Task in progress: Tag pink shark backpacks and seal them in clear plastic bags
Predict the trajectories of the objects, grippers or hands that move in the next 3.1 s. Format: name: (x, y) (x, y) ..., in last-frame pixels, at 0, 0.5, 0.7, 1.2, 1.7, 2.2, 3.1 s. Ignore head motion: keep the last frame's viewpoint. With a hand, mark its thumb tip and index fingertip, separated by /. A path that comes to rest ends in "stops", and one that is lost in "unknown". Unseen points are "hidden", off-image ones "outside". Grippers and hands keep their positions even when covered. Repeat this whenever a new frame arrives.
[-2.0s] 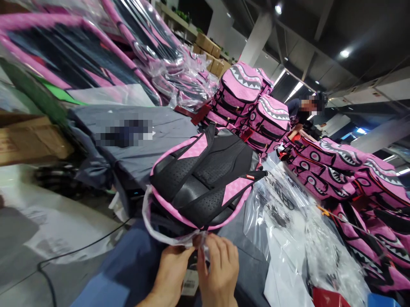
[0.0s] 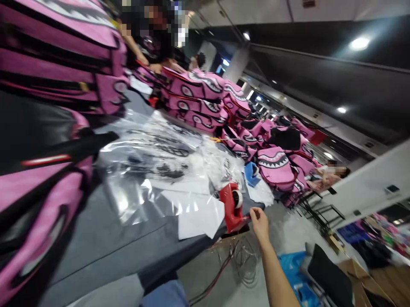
piece of clear tape: (248, 216) (246, 219) (246, 232) outside outside hidden hidden
right hand: (249, 208)/(249, 213) (249, 214)/(249, 220) (242, 227)/(243, 239) outside outside outside unknown

